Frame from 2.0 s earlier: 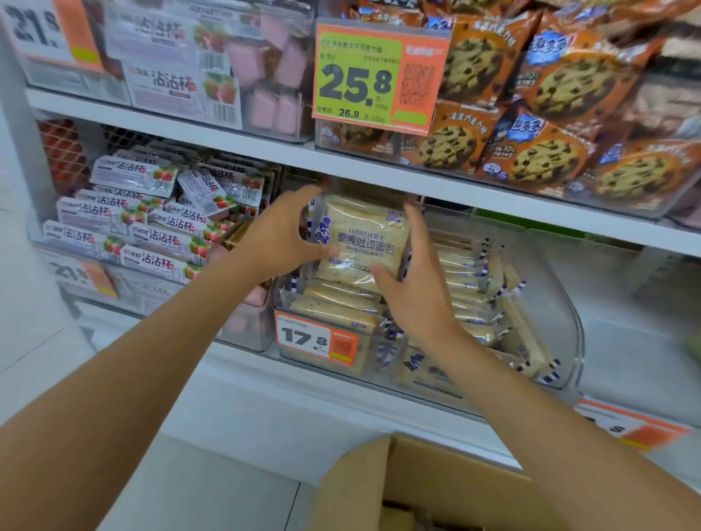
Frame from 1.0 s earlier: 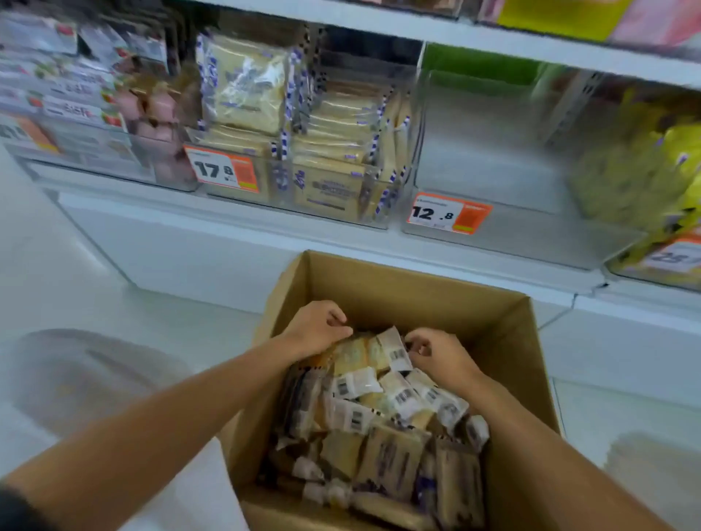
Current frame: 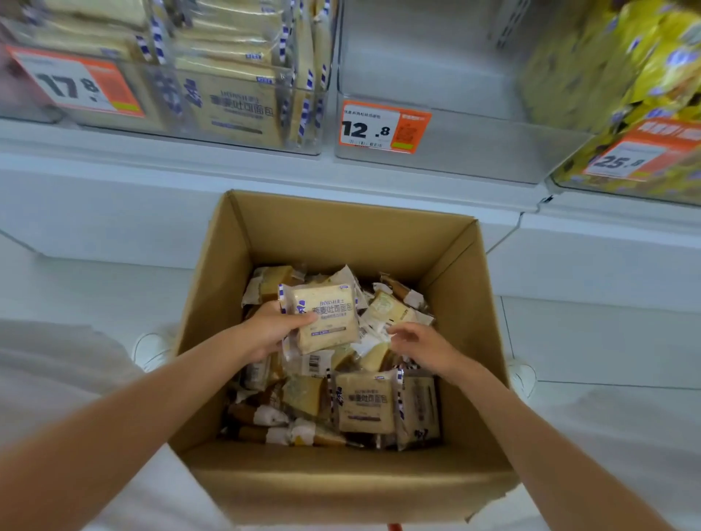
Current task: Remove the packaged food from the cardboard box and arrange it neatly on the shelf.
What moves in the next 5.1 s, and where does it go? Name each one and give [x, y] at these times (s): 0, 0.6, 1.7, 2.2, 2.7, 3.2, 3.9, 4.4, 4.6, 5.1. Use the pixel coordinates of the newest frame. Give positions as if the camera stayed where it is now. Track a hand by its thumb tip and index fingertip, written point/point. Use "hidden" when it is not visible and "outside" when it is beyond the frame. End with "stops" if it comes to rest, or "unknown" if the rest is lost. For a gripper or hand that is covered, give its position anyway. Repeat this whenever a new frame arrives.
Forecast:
pale toast packet with blue-striped edges: [322, 315] [298, 294] hidden hidden hidden hidden hidden hidden hidden hidden
pale toast packet with blue-striped edges: [366, 402] [345, 328] outside outside outside outside outside outside outside hidden
left hand: [318, 319]/[314, 314] [304, 291]/[295, 300] outside outside outside outside outside [160, 44]/[146, 33] [252, 192]/[241, 187] [297, 339]/[258, 303]
right hand: [386, 346]/[383, 333] [365, 311]/[365, 302] outside outside outside outside outside [244, 17]/[239, 18] [306, 172]/[300, 170] [394, 330]/[387, 326]

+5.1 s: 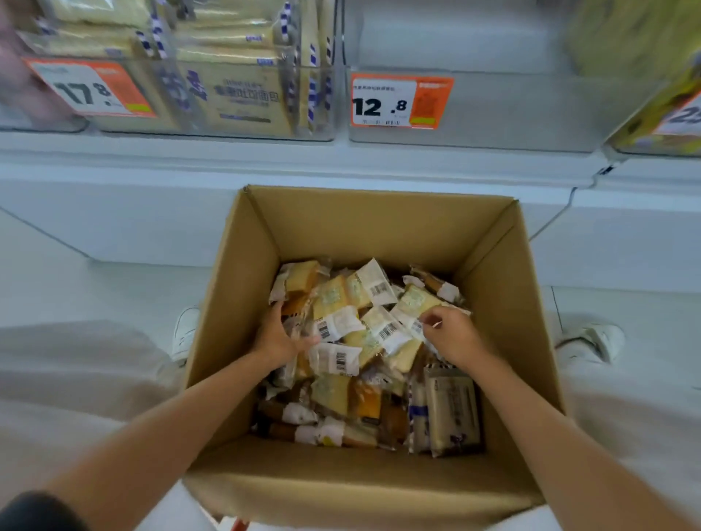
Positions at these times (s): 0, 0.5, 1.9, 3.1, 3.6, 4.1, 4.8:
pale toast packet with blue-striped edges: [287, 356] [349, 342] [357, 307] [327, 296] [301, 298] [273, 284] [274, 270]
pale toast packet with blue-striped edges: [452, 412] [452, 412] [452, 412] [365, 303] [336, 308] [308, 294] [313, 286]
pale toast packet with blue-striped edges: [418, 414] [418, 414] [418, 414] [418, 414] [416, 355] [401, 317] [400, 288]
left hand: [321, 337]/[283, 300] [357, 326]/[361, 302] [359, 315]/[340, 305] [354, 313]/[349, 300] [325, 316]/[319, 304] [299, 298]/[288, 288] [294, 282]/[294, 277]
right hand: [425, 327]/[417, 322] [387, 329]/[389, 285] [418, 335]/[424, 335] [414, 320]/[422, 326] [409, 349]/[426, 342] [409, 305]/[413, 301] [404, 306]/[414, 287]

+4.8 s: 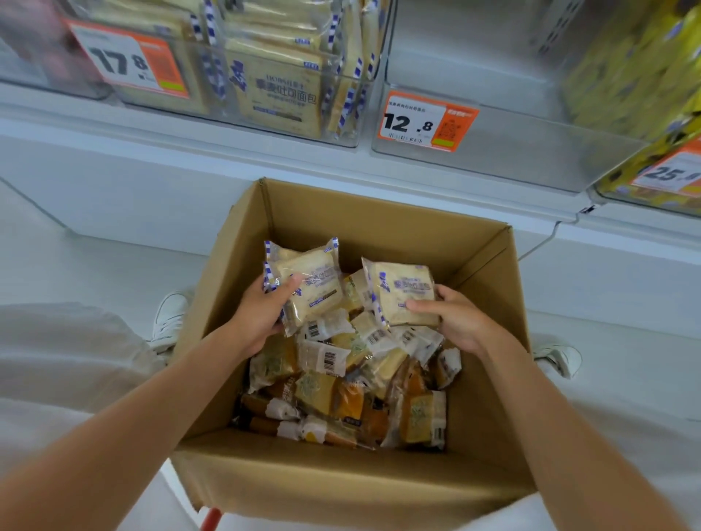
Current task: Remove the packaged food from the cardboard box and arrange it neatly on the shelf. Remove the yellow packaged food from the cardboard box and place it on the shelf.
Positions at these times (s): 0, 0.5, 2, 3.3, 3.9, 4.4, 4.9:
pale toast packet with blue-striped edges: [310, 284] [303, 231] hidden hidden hidden hidden hidden
pale toast packet with blue-striped edges: [401, 293] [333, 257] outside outside outside outside outside
left hand: [300, 277]/[298, 272] [321, 220]/[329, 230] outside outside outside outside [249, 66]/[244, 35]
right hand: [403, 310]/[410, 294] [340, 245]/[346, 232] outside outside outside outside [297, 26]/[295, 15]

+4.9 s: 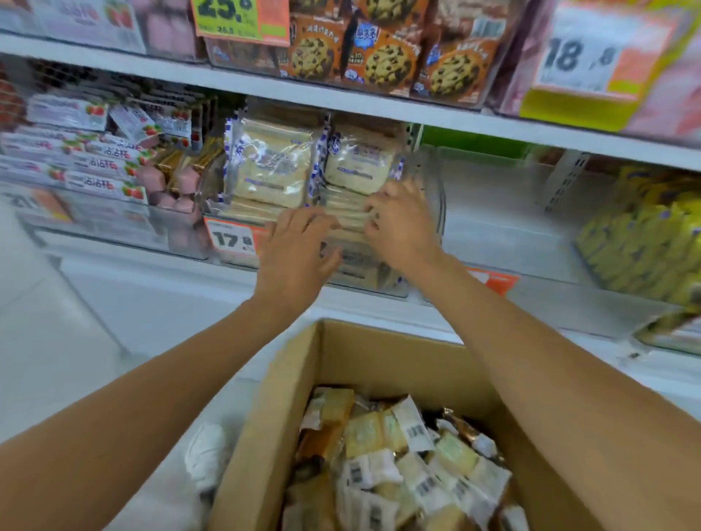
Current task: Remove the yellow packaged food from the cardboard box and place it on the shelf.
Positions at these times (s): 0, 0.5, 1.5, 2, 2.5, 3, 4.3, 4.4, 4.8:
yellow-orange cheese toast packet: hidden hidden [447, 442] [383, 443] [382, 427] [428, 369] [449, 186] stops
yellow-orange cheese toast packet: hidden hidden hidden [444, 492] [444, 444] [474, 378] [463, 213] stops
left hand: [334, 249]/[332, 228] [376, 431]/[369, 422] [415, 398]/[425, 438] [382, 440]/[379, 440] [404, 392]/[391, 407] [468, 352]/[459, 356] [449, 206]/[446, 181] stops
right hand: [370, 220]/[367, 211] [442, 486]/[447, 460] [472, 444]/[460, 446] [468, 518]/[434, 483] [467, 408]/[493, 451] [478, 381]/[464, 354] [452, 215]/[468, 213] [456, 220]/[472, 223] [471, 218]/[486, 222]

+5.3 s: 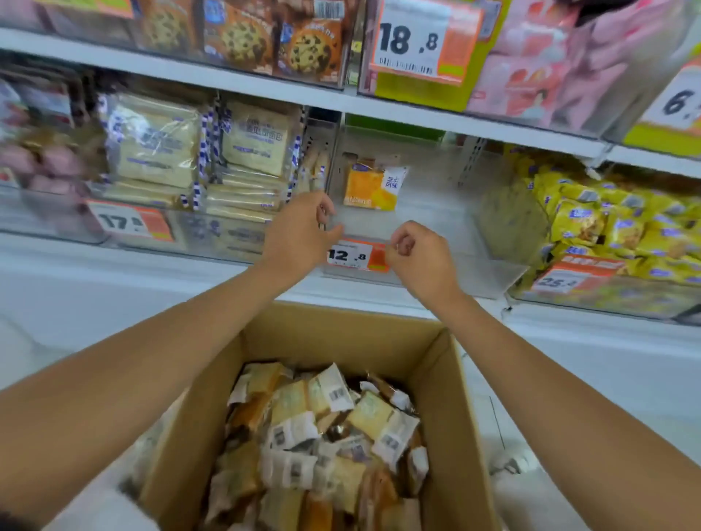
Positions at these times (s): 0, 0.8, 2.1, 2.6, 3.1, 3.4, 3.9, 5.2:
yellow-orange cheese toast packet: hidden [373, 412] [281, 400] [287, 388] [288, 385] [319, 357] [385, 185] hidden
yellow-orange cheese toast packet: hidden hidden [342, 462] [326, 395] [316, 391] [347, 382] [415, 202] [363, 188]
left hand: [340, 228]/[332, 222] [289, 403]/[287, 398] [276, 401]/[272, 391] [304, 383]/[305, 389] [316, 392]/[311, 392] [326, 362]/[335, 367] [334, 168]/[323, 167] [337, 188]/[332, 172]
right hand: [390, 250]/[391, 248] [375, 431]/[386, 432] [349, 457]/[357, 459] [303, 401]/[284, 409] [322, 399]/[328, 384] [350, 373]/[344, 359] [420, 190]/[421, 186] [372, 210]/[377, 162]

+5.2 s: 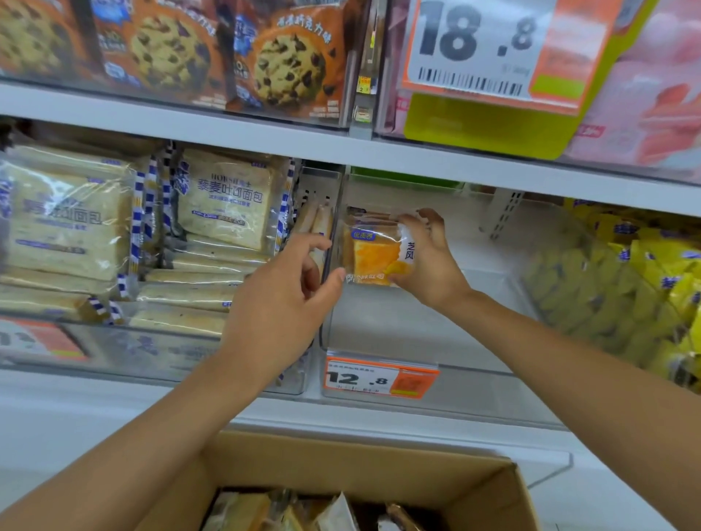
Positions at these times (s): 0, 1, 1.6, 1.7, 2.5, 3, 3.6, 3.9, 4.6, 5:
yellow-orange cheese toast packet: outside outside outside outside outside outside outside outside [441, 279] [391, 287]
left hand: [341, 271]/[334, 245] [342, 387]/[329, 387] outside outside outside outside outside outside [354, 248]/[328, 233] [338, 251]/[329, 244]
right hand: [391, 279]/[396, 217] [413, 447]/[402, 433] outside outside outside outside outside outside/[408, 449] [436, 265]/[431, 259] [398, 301]/[410, 270]

